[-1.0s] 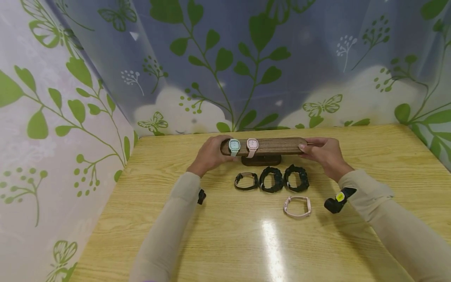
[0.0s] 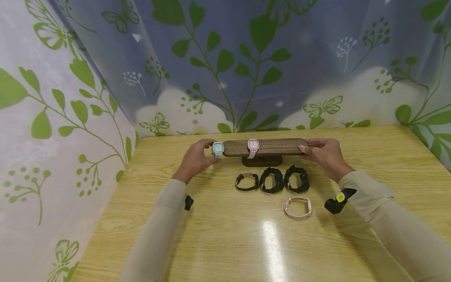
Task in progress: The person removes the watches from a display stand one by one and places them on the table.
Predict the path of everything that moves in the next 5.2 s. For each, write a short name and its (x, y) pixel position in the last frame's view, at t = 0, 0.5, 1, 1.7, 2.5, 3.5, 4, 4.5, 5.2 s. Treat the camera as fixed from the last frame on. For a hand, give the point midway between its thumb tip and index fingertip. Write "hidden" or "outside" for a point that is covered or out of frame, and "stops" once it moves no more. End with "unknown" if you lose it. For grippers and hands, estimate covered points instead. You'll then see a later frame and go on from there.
light blue watch: (218, 148) (215, 156) (228, 169) (253, 185) (272, 201) (271, 205) stops
left hand: (219, 151) (217, 159) (227, 172) (250, 187) (268, 202) (267, 207) (260, 185) (245, 152) (253, 150)

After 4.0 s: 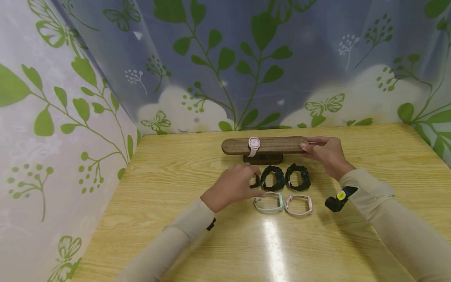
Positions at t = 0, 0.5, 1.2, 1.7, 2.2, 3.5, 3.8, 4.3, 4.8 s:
pink square-faced watch: (254, 144) (254, 144) (254, 144) (254, 144) (253, 145) (233, 145) (229, 145) (223, 146) (220, 156)
left hand: (261, 183) (246, 150) (254, 148) (255, 148) (253, 147) (235, 148) (232, 148) (227, 149) (222, 159)

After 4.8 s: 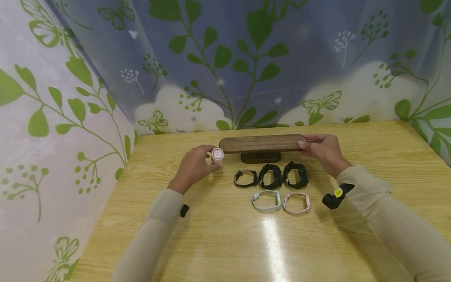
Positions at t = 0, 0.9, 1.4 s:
pink square-faced watch: (218, 155) (233, 186) (240, 194)
left hand: (220, 158) (233, 189) (238, 195)

